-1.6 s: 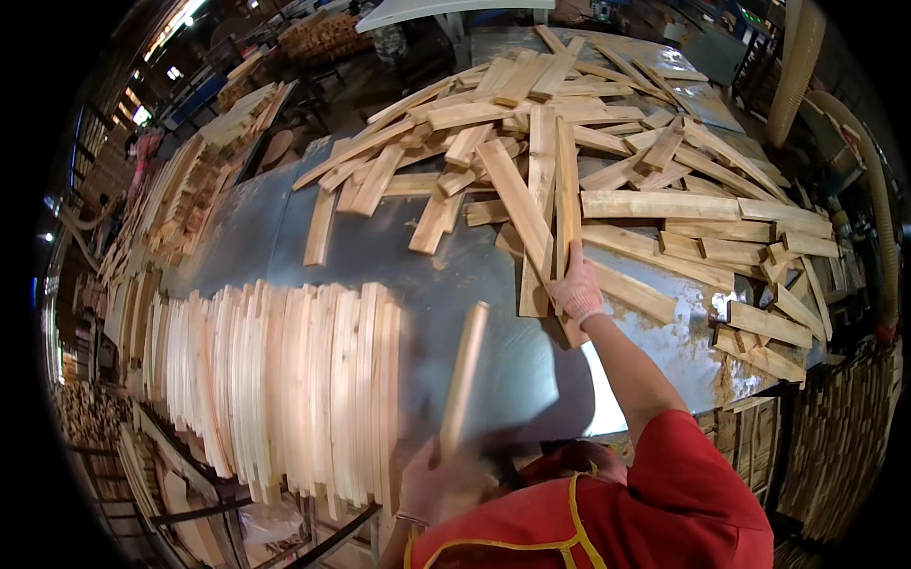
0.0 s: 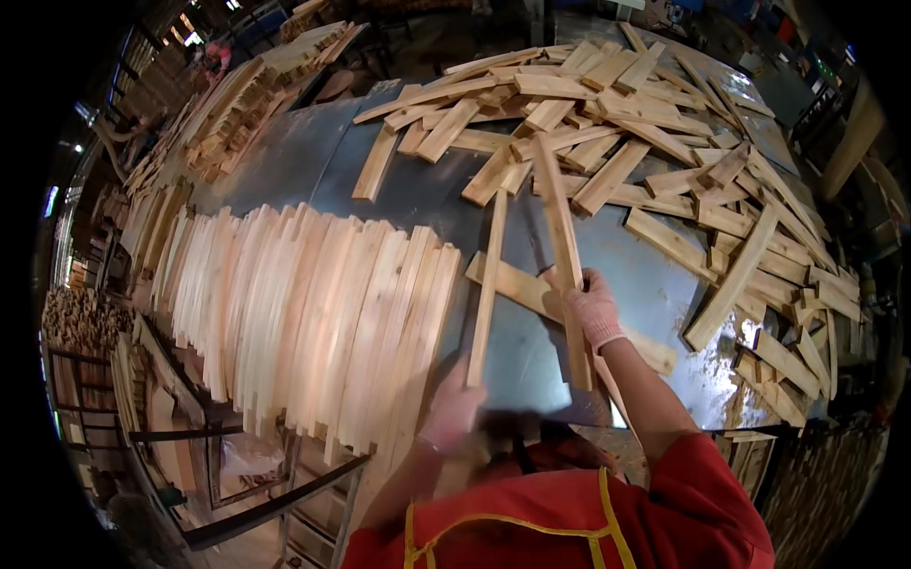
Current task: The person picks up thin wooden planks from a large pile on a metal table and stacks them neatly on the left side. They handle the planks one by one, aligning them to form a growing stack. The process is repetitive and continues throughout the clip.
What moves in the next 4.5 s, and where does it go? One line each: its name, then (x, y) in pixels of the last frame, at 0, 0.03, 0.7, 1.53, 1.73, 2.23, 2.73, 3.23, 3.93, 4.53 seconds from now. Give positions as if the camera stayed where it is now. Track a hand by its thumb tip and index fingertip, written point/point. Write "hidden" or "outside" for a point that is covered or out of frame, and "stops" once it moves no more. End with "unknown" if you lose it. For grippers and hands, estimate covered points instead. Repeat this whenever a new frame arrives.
pale narrow wooden plank: (487, 292) (477, 302) (428, 328) (425, 349) (425, 349) hidden hidden hidden hidden hidden
tan wooden plank: (562, 259) (548, 269) (451, 331) (446, 352) (446, 352) hidden hidden hidden hidden hidden
light wooden plank: (569, 310) (569, 310) (593, 317) (588, 334) (499, 350) (458, 342) (454, 358) hidden hidden hidden
pinkish wooden plank: hidden hidden (604, 347) (604, 347) (604, 347) (598, 338) (507, 342) (484, 360) (474, 361) (474, 361)
yellowish wooden plank: hidden hidden (778, 279) (778, 279) (778, 279) (778, 279) (661, 271) (581, 325) (579, 320) (589, 291)
long wooden plank: hidden hidden hidden hidden hidden hidden hidden (714, 222) (617, 218) (558, 207)
left hand: (485, 391)/(472, 359) (476, 397)/(467, 366) (440, 413)/(422, 377) (548, 420)/(533, 383) (504, 444)/(480, 404) (458, 419)/(448, 380) (572, 419)/(555, 376) (483, 440)/(486, 409) (542, 396)/(521, 359) (533, 400)/(517, 366)
right hand: (563, 298)/(570, 279) (562, 299)/(567, 278) (589, 329)/(601, 299) (579, 347)/(585, 308) (495, 383)/(498, 367) (618, 382)/(634, 349) (642, 269)/(638, 238) (587, 320)/(567, 300) (597, 274)/(595, 248) (634, 235)/(634, 203)

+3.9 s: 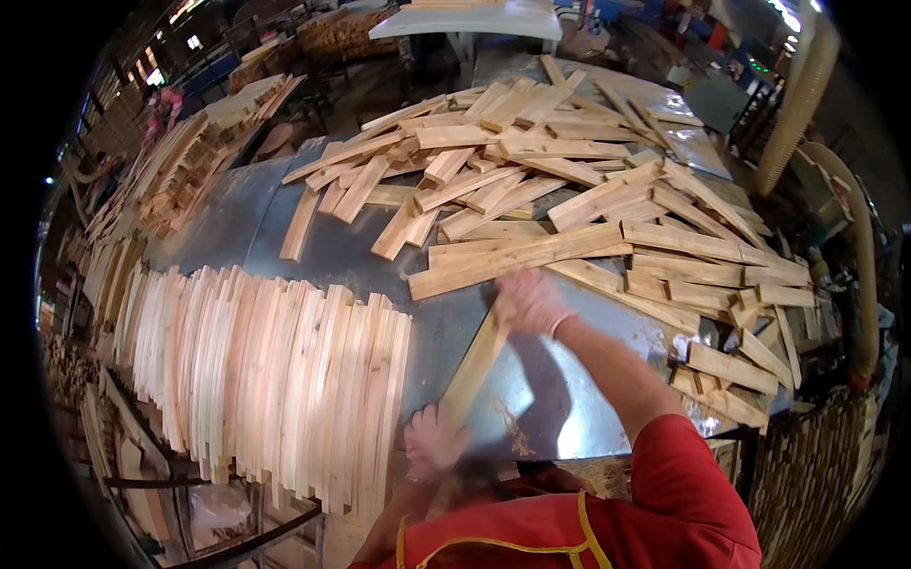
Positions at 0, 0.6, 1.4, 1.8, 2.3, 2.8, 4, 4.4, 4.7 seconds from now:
yellowish wooden plank: (477, 363) (491, 334) (400, 394) (402, 389) (402, 389) hidden hidden hidden hidden
pair of wooden planks: hidden (596, 178) (596, 178) (543, 173) (527, 316) (415, 396) (405, 391) hidden hidden
cream wooden plank: hidden hidden hidden (708, 235) (708, 235) (708, 235) (430, 400) (427, 389) hidden
pale knotted wooden plank: hidden hidden hidden hidden (588, 171) (588, 171) (588, 171) (474, 205) (488, 276)
long wooden plank: (520, 259) (463, 254) stops
left hand: (468, 436)/(442, 403) (459, 440)/(439, 410) (402, 444)/(378, 414) (392, 449)/(371, 424) (405, 446)/(378, 416) (424, 435)/(403, 401) (433, 438)/(417, 403) (425, 435)/(420, 405) (424, 434)/(417, 405)
right hand: (506, 316)/(505, 290) (548, 272)/(546, 239) (537, 258)/(546, 240) (589, 224)/(591, 188) (515, 379)/(527, 353) (504, 332)/(509, 313) (473, 302)/(481, 293) (522, 230)/(499, 194) (523, 250)/(502, 235)

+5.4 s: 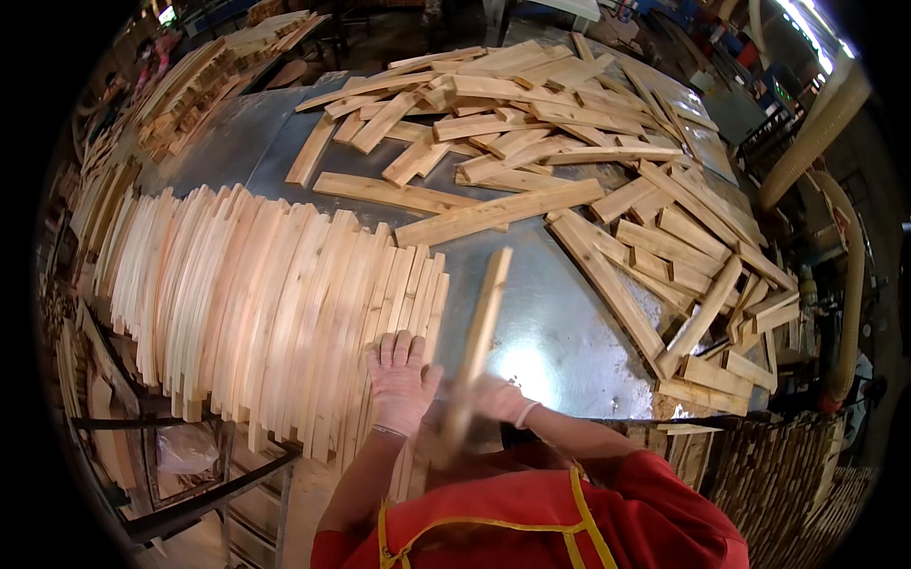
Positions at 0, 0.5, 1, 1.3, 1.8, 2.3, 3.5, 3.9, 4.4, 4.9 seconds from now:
pale knotted wooden plank: (477, 346) (441, 336) (427, 332) hidden hidden hidden hidden hidden hidden hidden
tan wooden plank: (605, 292) (581, 270) (440, 332) (436, 339) hidden hidden hidden hidden hidden hidden
light wooden plank: hidden hidden (472, 213) (504, 237) (434, 354) (430, 346) hidden hidden hidden hidden
long wooden plank: (498, 213) (498, 213) (498, 213) (496, 191) (475, 181) stops
golden wooden plank: hidden hidden hidden (701, 308) (701, 308) (677, 323) (508, 323) (464, 340) (468, 372) hidden
pale wooden plank: hidden hidden hidden hidden (751, 271) (751, 271) (660, 307) (619, 327) (722, 387) (803, 428)
left hand: (440, 374)/(420, 339) (436, 384)/(429, 345) (433, 385)/(425, 343) (438, 384)/(424, 343) (445, 388)/(435, 347) (433, 391)/(428, 346) (476, 384)/(484, 379) (453, 397)/(450, 391) (543, 458)/(546, 417) (655, 398)/(683, 364)
right hand: (460, 396)/(469, 390) (607, 325)/(624, 299) (517, 225)/(500, 189) (525, 287)/(530, 251) (537, 334)/(541, 326) (666, 320)/(674, 317) (595, 332)/(596, 312) (566, 325)/(576, 298) (580, 385)/(596, 358) (709, 437)/(711, 432)

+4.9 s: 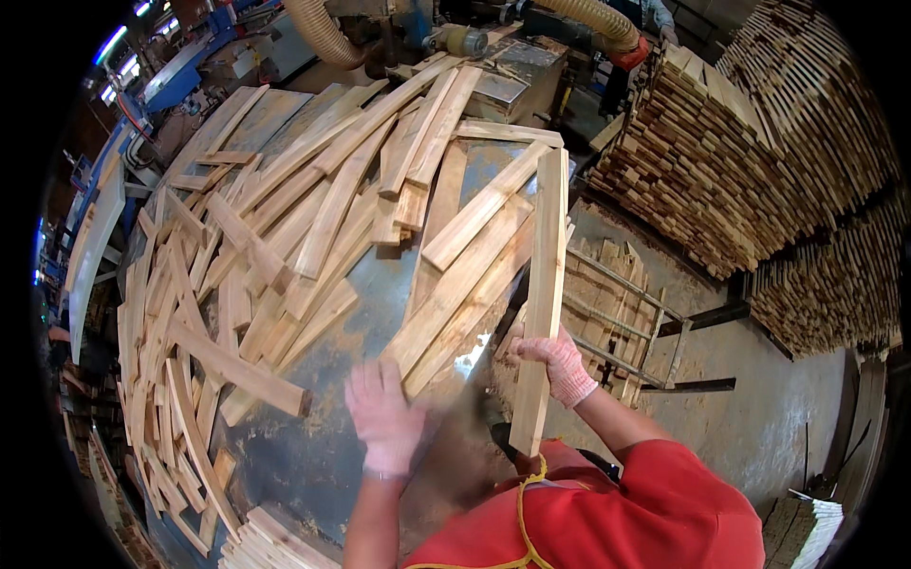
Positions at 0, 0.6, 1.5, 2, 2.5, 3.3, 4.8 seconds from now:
pale wooden plank: (542, 299) (476, 302) outside outside outside hidden hidden
wide pale wooden plank: (455, 289) (357, 408) outside outside hidden hidden hidden
brownish wooden plank: (239, 370) (239, 370) (239, 370) (219, 410) (285, 460) (346, 474) hidden
left hand: (421, 403)/(389, 359) (417, 504)/(410, 478) (339, 568)/(326, 559) outside outside outside unknown
right hand: (519, 345)/(525, 321) (501, 347)/(532, 299) (317, 547)/(290, 504) (243, 446)/(241, 422) (346, 495)/(327, 471) (340, 489)/(341, 475) (195, 565)/(174, 526)

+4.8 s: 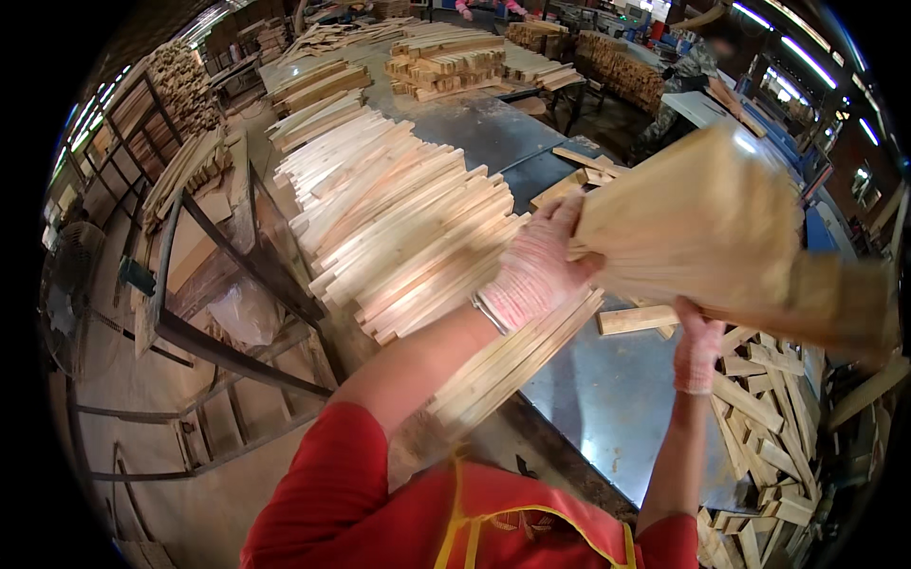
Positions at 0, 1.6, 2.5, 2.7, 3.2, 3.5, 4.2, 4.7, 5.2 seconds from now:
tan wooden plank: hidden (641, 336) (582, 345) (590, 345) (590, 345) hidden hidden hidden hidden
pinkish wooden plank: hidden hidden (638, 420) (640, 420) (612, 396) (586, 378) (561, 343) hidden hidden
long tan wooden plank: hidden hidden (731, 338) (731, 338) (673, 310) (641, 346) (580, 346) (563, 352) hidden
yellowish wooden plank: hidden (670, 355) (670, 355) (670, 355) (670, 355) (670, 355) (653, 373) (633, 419) (604, 410)
long knotted wooden plank: (615, 273) (615, 273) (615, 273) (615, 273) (615, 273) (615, 273) (615, 273) (615, 273) (672, 306)
left hand: (594, 267)/(567, 199) (560, 380)/(560, 348) (502, 407)/(501, 388) (514, 412)/(518, 385) (615, 435)/(603, 395) (589, 399)/(572, 375) (541, 390)/(547, 353) (547, 394)/(544, 366) (536, 457)/(525, 417)
right hand: (687, 306)/(699, 290) (592, 398)/(578, 374) (628, 427)/(639, 389) (627, 426)/(646, 392) (671, 368)/(681, 343) (628, 393)/(627, 386) (622, 386)/(625, 365) (623, 411)/(607, 387) (691, 358)/(695, 334)

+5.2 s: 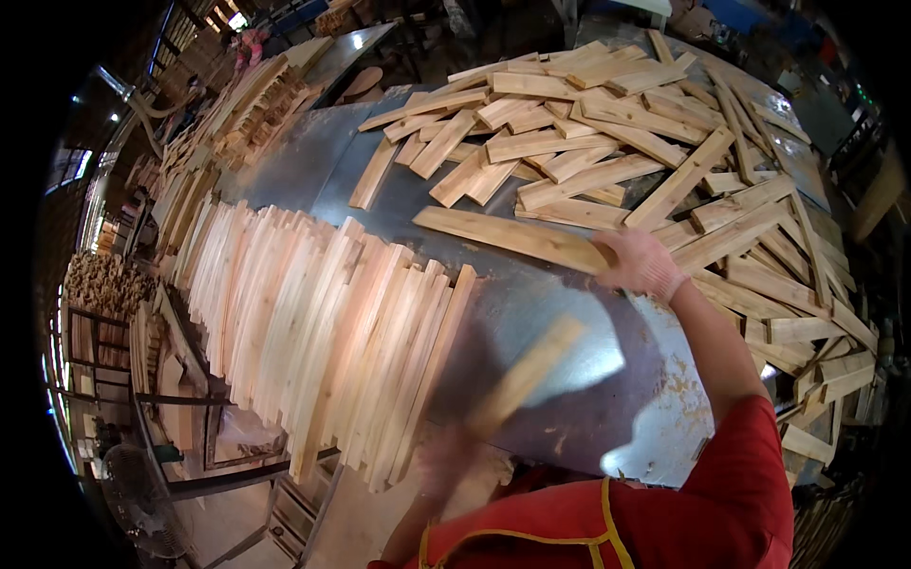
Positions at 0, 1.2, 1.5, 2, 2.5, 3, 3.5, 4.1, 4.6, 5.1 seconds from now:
yellowish wooden plank: (520, 384) (458, 367) (458, 367) hidden hidden hidden hidden hidden hidden hidden
long knotted wooden plank: (520, 239) (601, 345) (605, 347) (511, 339) (439, 350) hidden hidden hidden hidden hidden
wide knotted wooden plank: hidden (752, 297) (708, 317) (602, 339) (458, 348) (649, 303) (686, 254) (686, 254) (686, 254) (681, 229)
light wooden plank: hidden hidden hidden hidden (737, 339) (737, 339) (713, 343) (507, 340) (446, 335) (446, 335)
pale wooden plank: hidden hidden hidden hidden hidden hidden (792, 277) (792, 277) (792, 277) (782, 229)
left hand: (479, 452)/(450, 418) (562, 411)/(551, 363) (566, 395)/(554, 348) (485, 449)/(478, 420) (449, 436)/(415, 408) (541, 437)/(531, 408) (598, 435)/(583, 401) (490, 414)/(483, 383) (533, 321)/(526, 275) (564, 295)/(554, 256)
right hand: (600, 280)/(597, 241) (645, 321)/(636, 288) (722, 328)/(719, 285) (600, 332)/(608, 329) (475, 399)/(468, 371) (619, 346)/(613, 330) (685, 329)/(710, 299) (625, 401)/(635, 375) (770, 393)/(789, 369) (794, 233)/(794, 228)

